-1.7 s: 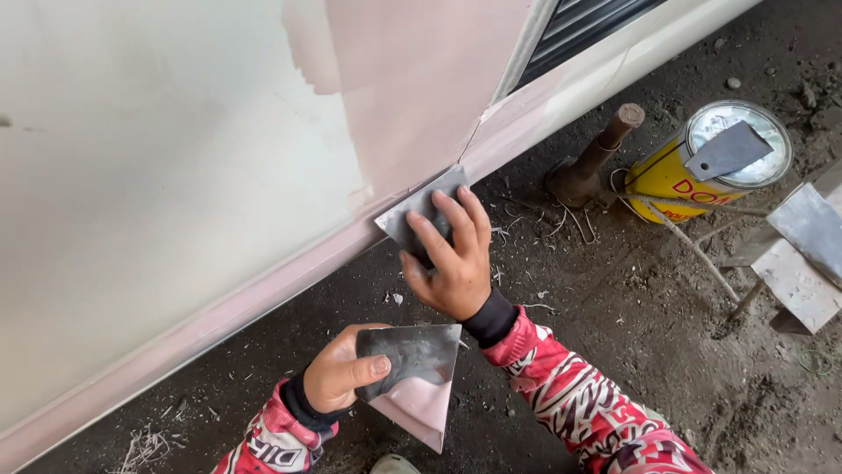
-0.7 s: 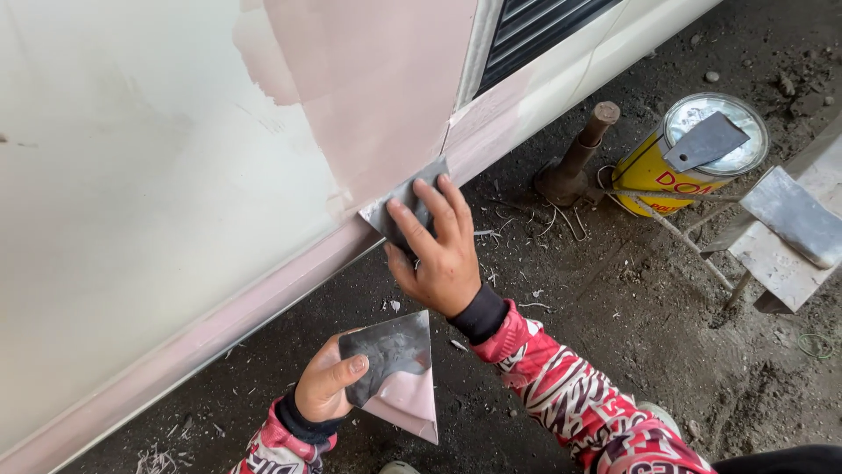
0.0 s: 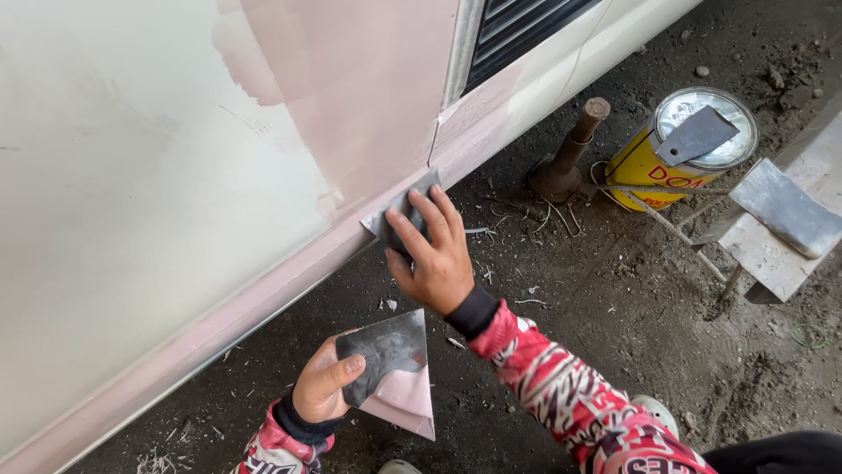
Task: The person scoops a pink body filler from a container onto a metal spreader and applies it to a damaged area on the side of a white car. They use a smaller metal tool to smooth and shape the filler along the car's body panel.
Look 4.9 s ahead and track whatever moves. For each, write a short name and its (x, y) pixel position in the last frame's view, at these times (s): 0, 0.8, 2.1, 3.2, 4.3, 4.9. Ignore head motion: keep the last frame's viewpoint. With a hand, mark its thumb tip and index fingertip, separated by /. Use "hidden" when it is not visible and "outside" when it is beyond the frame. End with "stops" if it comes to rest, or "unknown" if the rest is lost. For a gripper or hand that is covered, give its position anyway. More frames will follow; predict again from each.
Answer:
small metal spreader: (403, 216) (424, 214) (408, 303) (419, 209) (424, 220) (430, 216)
large metal spreader with pink filler: (389, 367) (391, 353) (319, 301) (333, 304) (330, 318) (330, 316)
left hand: (359, 360)/(395, 337) (362, 346)/(393, 321) (304, 320)/(305, 292) (311, 319)/(314, 298) (308, 334)/(310, 311) (308, 333)/(311, 308)
right hand: (394, 253)/(391, 213) (456, 179)/(418, 187) (417, 344)/(397, 311) (409, 248)/(405, 213) (411, 255)/(415, 223) (434, 221)/(440, 186)

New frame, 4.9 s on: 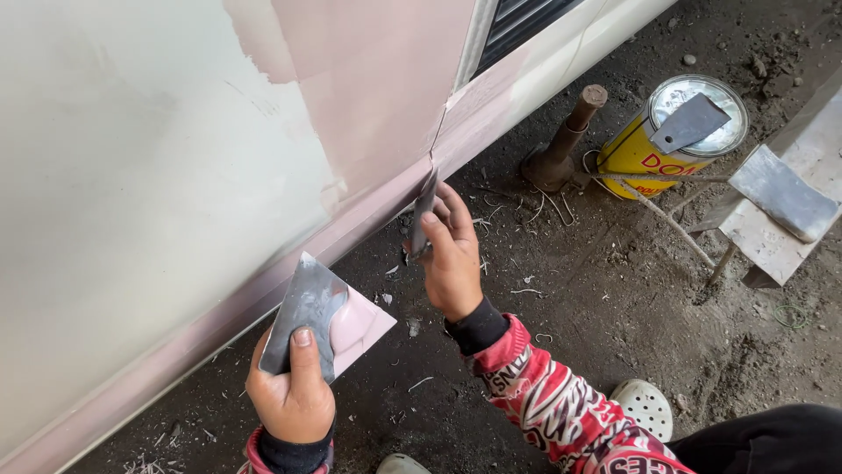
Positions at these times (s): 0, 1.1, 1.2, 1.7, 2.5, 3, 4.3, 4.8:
small metal spreader: (424, 213) (427, 201) (427, 197) (372, 250) (427, 287) (427, 240) (323, 296) (415, 229)
large metal spreader with pink filler: (324, 316) (318, 321) (318, 322) (306, 324) (328, 306) (301, 328) (250, 348) (261, 343)
left hand: (301, 334)/(304, 308) (293, 336)/(297, 313) (293, 337)/(298, 315) (278, 339)/(285, 310) (312, 323)/(315, 295) (285, 347)/(285, 318) (228, 373)/(239, 334) (234, 369)/(250, 343)
right hand: (429, 219)/(434, 183) (423, 216)/(442, 179) (417, 214)/(440, 176) (356, 273)/(373, 231) (440, 337)/(422, 298) (441, 248)/(436, 203) (329, 342)/(327, 300) (444, 210)/(412, 206)

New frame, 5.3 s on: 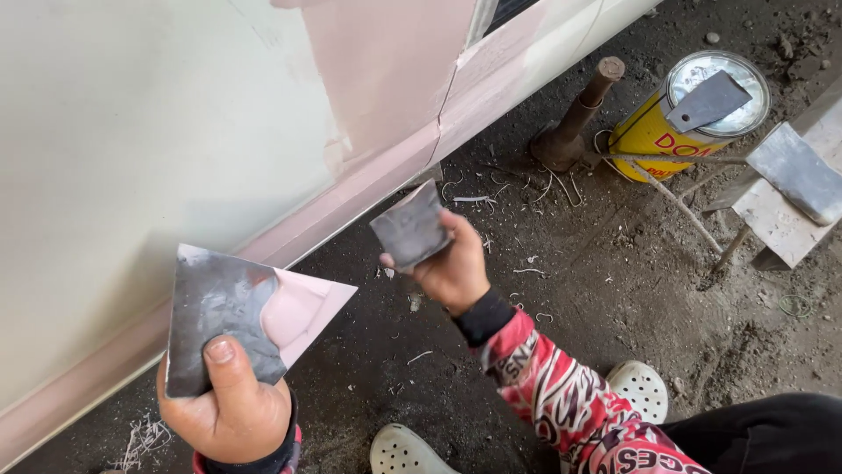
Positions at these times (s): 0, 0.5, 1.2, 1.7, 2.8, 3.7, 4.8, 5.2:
small metal spreader: (410, 225) (378, 223) (384, 230) (430, 211) (551, 220) (518, 163) (510, 61) (506, 68)
large metal spreader with pink filler: (247, 316) (280, 307) (271, 310) (326, 289) (476, 197) (397, 209) (398, 227) (397, 227)
left hand: (218, 343)/(235, 311) (253, 322)/(263, 298) (241, 323)/(249, 289) (300, 305)/(305, 279) (470, 222)/(471, 200) (387, 225)/(368, 190) (374, 235)/(359, 204) (372, 235)/(356, 205)
right hand: (440, 211)/(408, 203) (412, 199)/(376, 199) (418, 208)/(378, 203) (462, 235)/(427, 194) (574, 285)/(532, 256) (524, 223)/(505, 176) (485, 113)/(487, 67) (481, 124)/(485, 76)

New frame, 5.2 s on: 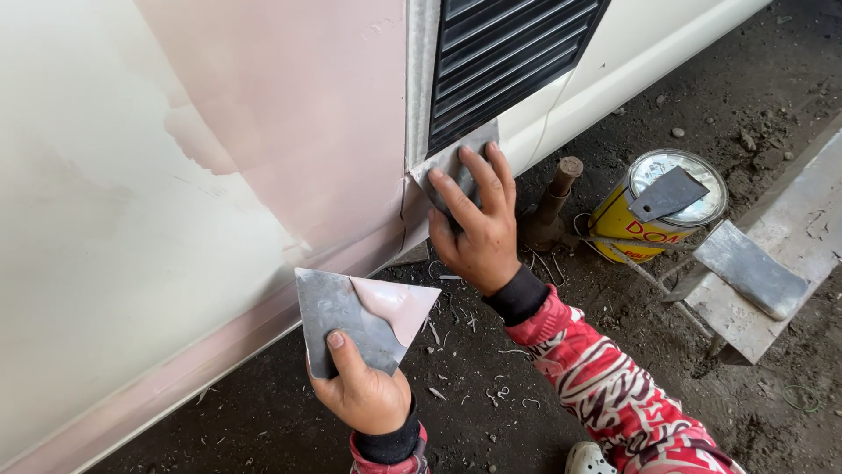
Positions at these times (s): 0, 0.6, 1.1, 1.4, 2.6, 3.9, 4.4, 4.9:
small metal spreader: (455, 167) (450, 174) (445, 194) (455, 303) (452, 205) (451, 167) stops
large metal spreader with pink filler: (360, 317) (360, 316) (354, 314) (378, 305) (319, 338) (325, 334) stops
left hand: (333, 330)/(324, 296) (333, 329)/(323, 298) (327, 332)/(321, 301) (344, 320)/(350, 288) (303, 365)/(277, 327) (308, 359)/(294, 324) stops
right hand: (439, 214)/(435, 177) (425, 215)/(421, 185) (437, 236)/(424, 201) (492, 338)/(450, 307) (444, 254)/(438, 218) (434, 211)/(422, 185) (427, 208)/(417, 181) (427, 210)/(418, 183)

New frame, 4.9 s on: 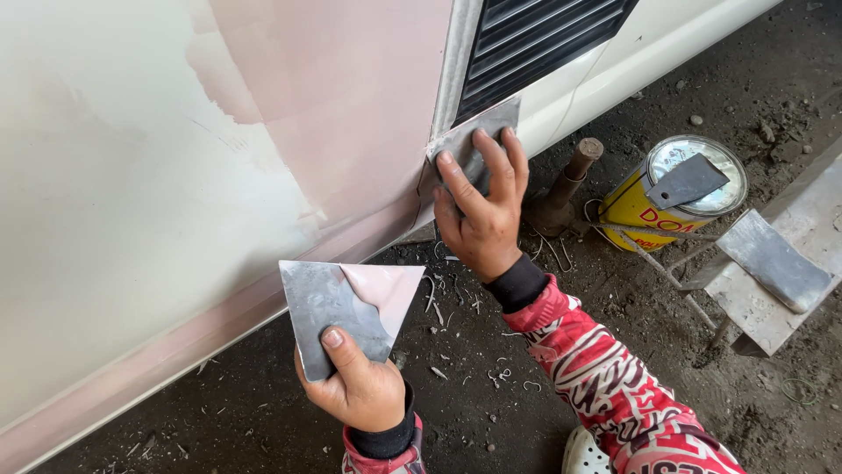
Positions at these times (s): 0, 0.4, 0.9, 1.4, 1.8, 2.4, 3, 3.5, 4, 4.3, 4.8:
small metal spreader: (474, 145) (472, 162) (477, 154) (466, 156) (473, 144) (472, 147) (465, 287) (482, 247) (479, 269) (494, 230) (466, 239)
large metal spreader with pink filler: (346, 307) (347, 305) (349, 303) (353, 304) (356, 304) (355, 303) (404, 287) (432, 274) (416, 285) (383, 279) (348, 298)
left hand: (328, 329)/(312, 294) (329, 327)/(314, 292) (331, 327)/(316, 291) (333, 327)/(320, 292) (337, 327)/(323, 291) (337, 325)/(326, 290) (376, 298)/(378, 274) (429, 291)/(426, 272) (399, 284)/(402, 259) (361, 295)/(356, 267) (333, 320)/(317, 295)
right hand: (448, 189)/(443, 159) (450, 206)/(447, 177) (454, 201)/(451, 170) (449, 203)/(441, 172) (457, 193)/(454, 159) (452, 199)/(450, 164) (510, 324)/(474, 300) (501, 311)/(463, 282) (521, 316)/(484, 292) (518, 281)/(485, 253) (483, 286)/(458, 254)

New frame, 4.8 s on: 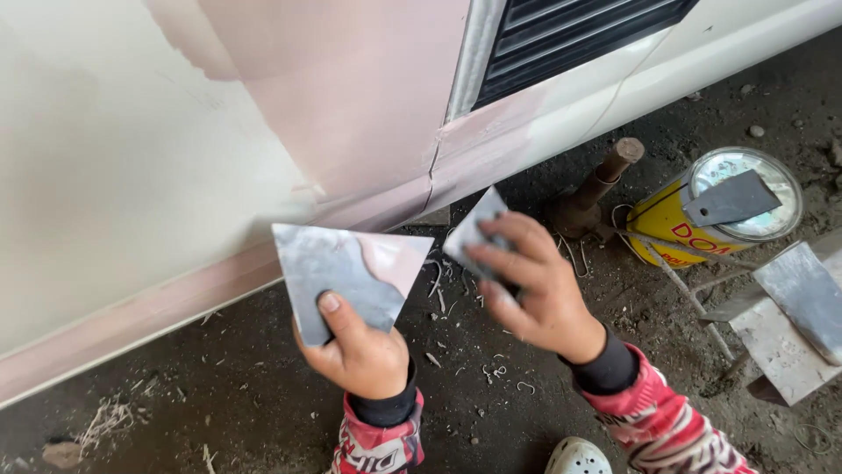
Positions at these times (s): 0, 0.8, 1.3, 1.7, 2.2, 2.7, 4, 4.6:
small metal spreader: (480, 234) (487, 144) (487, 134) (484, 154) (472, 169) (499, 247) (544, 111) (545, 105)
large metal spreader with pink filler: (349, 274) (350, 284) (353, 281) (353, 279) (355, 275) (391, 269) (361, 267) (363, 266)
left hand: (330, 294)/(318, 265) (320, 298)/(310, 264) (324, 294)/(317, 262) (324, 294)/(318, 261) (328, 289)/(326, 262) (354, 276)/(365, 248) (338, 276)/(328, 243) (341, 274)/(335, 245)
right hand: (488, 285)/(469, 249) (444, 181)/(442, 155) (449, 178)/(443, 150) (460, 199)/(452, 169) (455, 212)/(442, 180) (511, 306)/(483, 269) (514, 160)/(532, 113) (514, 153)/(532, 107)

